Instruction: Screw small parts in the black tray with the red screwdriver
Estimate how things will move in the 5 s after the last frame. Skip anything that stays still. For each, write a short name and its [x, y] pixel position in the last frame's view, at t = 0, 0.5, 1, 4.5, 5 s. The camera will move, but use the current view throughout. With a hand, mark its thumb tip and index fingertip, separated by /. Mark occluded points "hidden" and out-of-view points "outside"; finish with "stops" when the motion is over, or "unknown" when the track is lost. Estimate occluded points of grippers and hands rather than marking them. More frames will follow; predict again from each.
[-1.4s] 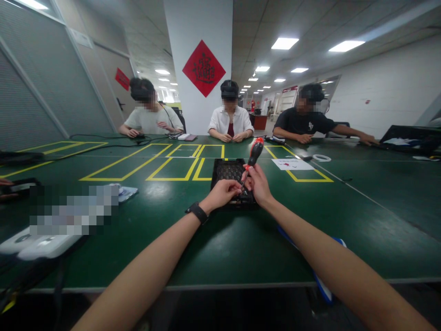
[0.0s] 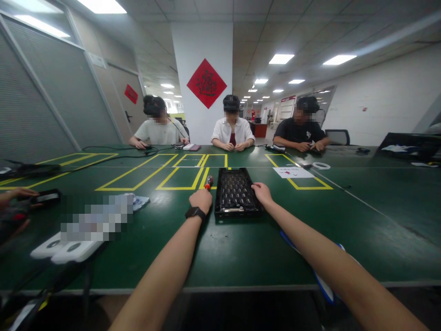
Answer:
black tray: [236, 193] [246, 186] [334, 197] [348, 209] [348, 208]
small brass metal part: [232, 211] [232, 211] [232, 211] [384, 235] [384, 235]
right hand: [254, 186]/[253, 185] [261, 178]/[260, 178] [355, 194]/[354, 197] [375, 225]/[381, 224] [373, 216]/[376, 217]

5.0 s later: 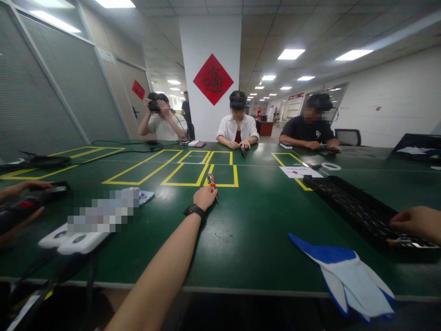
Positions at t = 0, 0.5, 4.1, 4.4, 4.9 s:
red and black screwdriver: [212, 184] [212, 183] [210, 181] [209, 176] [230, 162]
black tray: [360, 212] [360, 212] [304, 194] [246, 194] [240, 196]
left hand: [217, 189]/[214, 196] [217, 189]/[214, 196] [213, 187]/[211, 193] [212, 183]/[213, 191] [229, 178]/[225, 182]
right hand: [388, 222]/[391, 223] [384, 218]/[384, 216] [318, 190]/[321, 195] [264, 190]/[266, 193] [249, 177]/[252, 180]

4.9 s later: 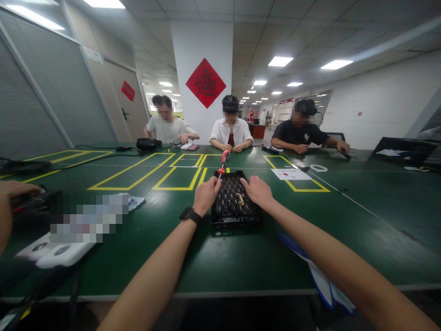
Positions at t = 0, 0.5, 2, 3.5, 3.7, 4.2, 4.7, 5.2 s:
red and black screwdriver: [223, 165] [265, 196] stops
small brass metal part: [240, 199] [240, 199] [238, 191] [232, 214] stops
left hand: [222, 182]/[218, 185] [216, 188]/[217, 180] stops
right hand: [242, 180]/[245, 183] [258, 189]/[263, 194] [237, 195]/[241, 190] [236, 215]/[235, 212] stops

